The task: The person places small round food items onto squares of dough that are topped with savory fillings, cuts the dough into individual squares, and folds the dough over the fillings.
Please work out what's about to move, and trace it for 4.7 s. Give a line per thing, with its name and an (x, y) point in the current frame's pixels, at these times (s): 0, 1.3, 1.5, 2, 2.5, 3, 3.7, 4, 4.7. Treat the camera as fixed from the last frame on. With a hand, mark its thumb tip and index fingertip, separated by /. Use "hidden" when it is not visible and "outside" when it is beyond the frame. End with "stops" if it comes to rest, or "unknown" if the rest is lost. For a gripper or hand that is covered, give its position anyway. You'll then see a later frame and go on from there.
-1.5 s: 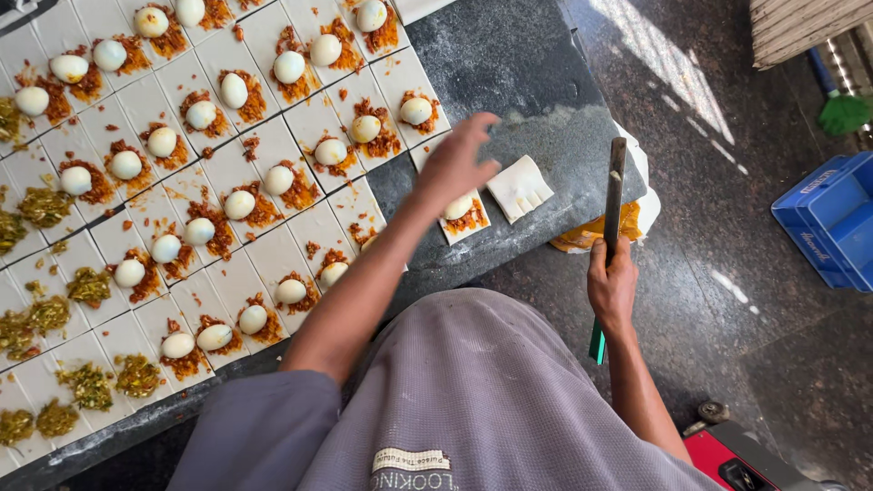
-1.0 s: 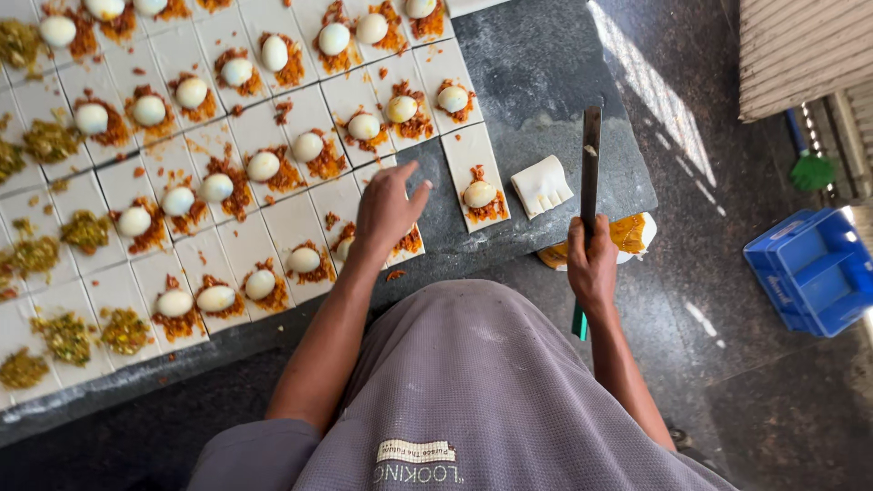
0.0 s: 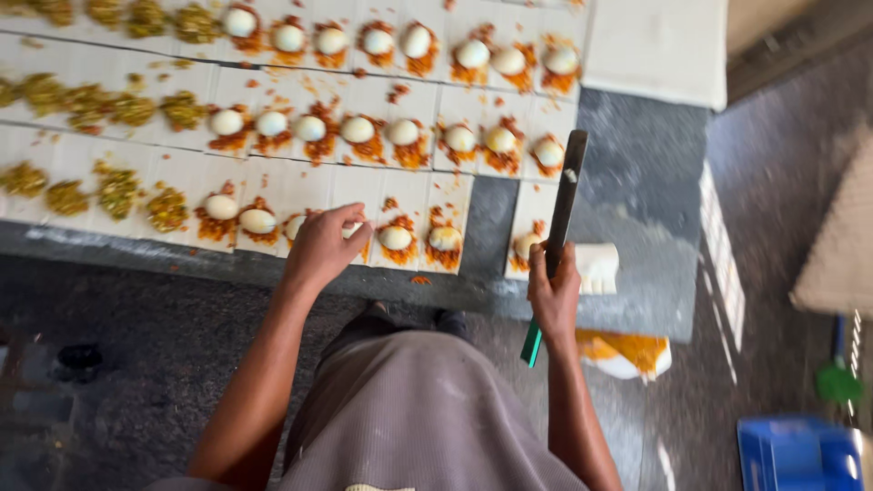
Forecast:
long knife with green handle: (558, 232) (597, 323) (691, 267) (665, 248) (665, 248) hidden hidden hidden hidden
left hand: (370, 225)/(359, 207) (249, 245)/(253, 232) (276, 229)/(277, 214) (254, 220)/(251, 206) (145, 285)/(147, 270) (61, 320)/(69, 305) outside outside outside
right hand: (537, 247)/(539, 252) (611, 262)/(630, 260) (675, 273)/(699, 269) (651, 187)/(670, 175) (194, 250)/(182, 204) (143, 249)/(149, 212) outside outside outside

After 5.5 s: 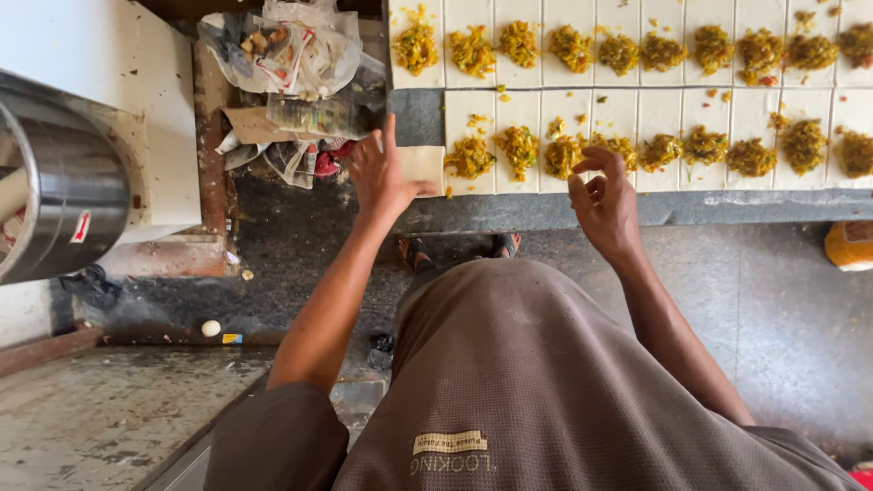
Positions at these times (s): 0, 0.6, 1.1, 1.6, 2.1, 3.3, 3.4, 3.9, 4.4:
dough piece with yellow-green filling: (416, 170) (433, 184) stops
dough piece with yellow-green filling: (469, 145) (469, 145) (491, 159) (492, 181) (473, 185) (575, 181) stops
dough piece with yellow-green filling: (518, 142) (518, 142) (518, 142) (518, 142) (518, 142) (604, 188) (608, 188) (605, 184) (604, 181)
dough piece with yellow-green filling: (565, 143) (565, 143) (565, 143) (565, 143) (565, 143) (565, 143) (565, 143) (587, 159) (623, 192)
left hand: (434, 191)/(392, 115) (456, 148)/(433, 124) (485, 114)/(472, 89) (500, 189)/(490, 132) (494, 163)/(474, 139) (595, 214)/(600, 148) (592, 213)/(597, 140) (594, 186)/(579, 131) (619, 196)/(617, 187)
right hand: (573, 179)/(587, 152) (594, 198)/(608, 171) (613, 209)/(627, 185) (604, 199)/(620, 174) (604, 142)/(606, 128) (647, 114)/(646, 100) (643, 118)/(642, 102) (633, 116)/(631, 110) (648, 195)/(646, 189)

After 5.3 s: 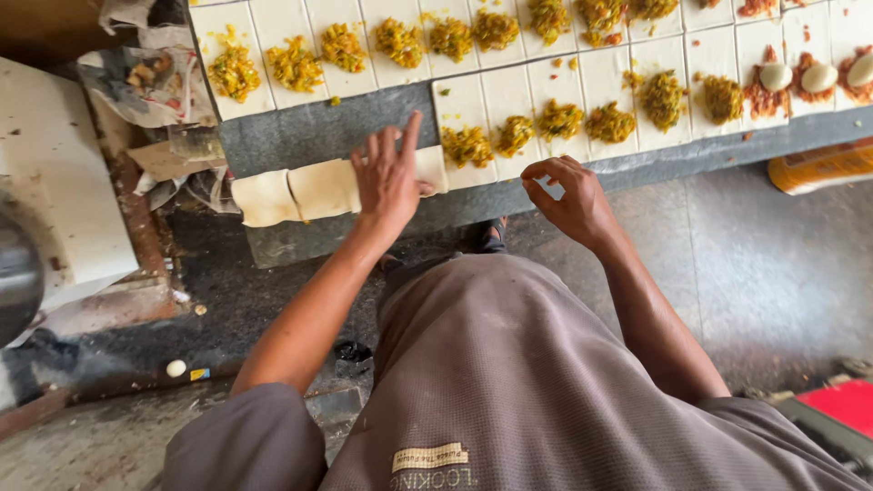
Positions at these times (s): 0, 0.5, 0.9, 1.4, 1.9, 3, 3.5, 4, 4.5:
dough piece with yellow-green filling: (416, 173) (391, 173) stops
dough piece with yellow-green filling: (464, 134) (464, 134) (446, 130) (439, 144) (445, 145) (393, 186) stops
dough piece with yellow-green filling: (511, 124) (511, 124) (511, 124) (491, 115) (489, 136) (468, 160) (439, 179) stops
dough piece with yellow-green filling: (559, 115) (559, 115) (559, 115) (559, 115) (559, 115) (559, 115) (490, 130) (507, 163) (471, 172)
dough piece with yellow-green filling: (608, 109) (608, 109) (608, 109) (608, 109) (608, 109) (608, 109) (608, 109) (608, 109) (552, 122)
left hand: (430, 186)/(411, 116) (427, 137)/(397, 121) (443, 85)/(422, 72) (463, 181)/(460, 140) (451, 167)/(419, 87) (480, 174)/(470, 102) (480, 83)/(463, 86) (521, 188)/(522, 142) (511, 184)/(501, 105)
right hand: (528, 185)/(526, 175) (528, 117)/(525, 107) (481, 90)/(476, 75) (473, 85)/(476, 62) (501, 138)/(501, 145) (601, 116)/(601, 106) (534, 80)/(535, 72) (542, 86)/(547, 71) (533, 82)/(534, 71)

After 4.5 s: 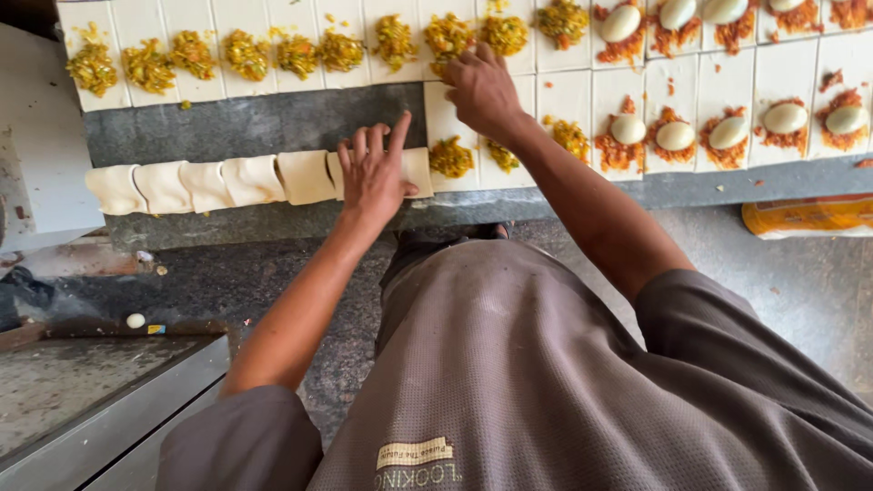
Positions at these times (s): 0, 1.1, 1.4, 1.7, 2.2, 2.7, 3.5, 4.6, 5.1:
dough piece with yellow-green filling: (449, 142) (442, 192) (453, 187) (502, 165) stops
dough piece with yellow-green filling: (506, 150) (506, 150) (506, 150) (559, 142) (644, 119) (612, 148) (562, 161) stops
dough piece with yellow-green filling: (565, 130) (565, 130) (565, 130) (565, 130) (565, 130) (565, 130) (647, 116) (684, 129) (668, 148)
left hand: (418, 195)/(402, 118) (453, 205)/(436, 133) (456, 202)/(456, 132) (524, 106)/(505, 91) (577, 112)/(578, 78) (582, 181)/(587, 131) (592, 80)/(574, 82) (629, 155)/(652, 91) (621, 171)/(656, 96)
right hand: (450, 95)/(451, 83) (510, 215)/(509, 206) (506, 194)/(510, 167) (541, 175)/(541, 138) (678, 166)/(676, 158) (733, 136)/(732, 125) (643, 164)/(647, 139) (727, 161)/(738, 148) (732, 159)/(744, 147)

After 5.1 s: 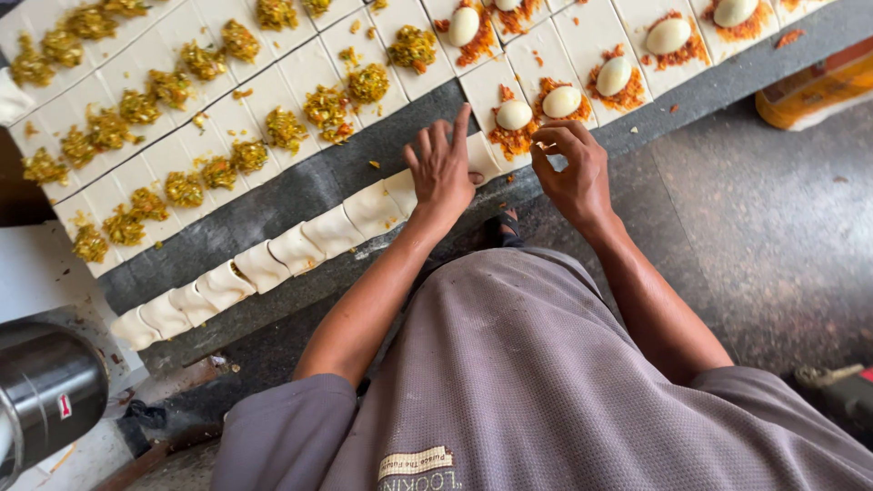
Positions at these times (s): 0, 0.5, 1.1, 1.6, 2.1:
dough piece with yellow-green filling: (473, 161) (397, 210) stops
dough piece with yellow-green filling: (87, 235) (87, 235) (87, 235) (177, 237) (186, 235)
left hand: (476, 178)/(460, 107) (293, 202)/(240, 181) (76, 328)/(78, 321) (77, 257)/(69, 256) (74, 248)/(79, 254)
right hand: (534, 148)/(537, 134) (397, 171)/(396, 159) (118, 271)/(102, 242) (133, 289)/(124, 260) (113, 292)/(101, 270)

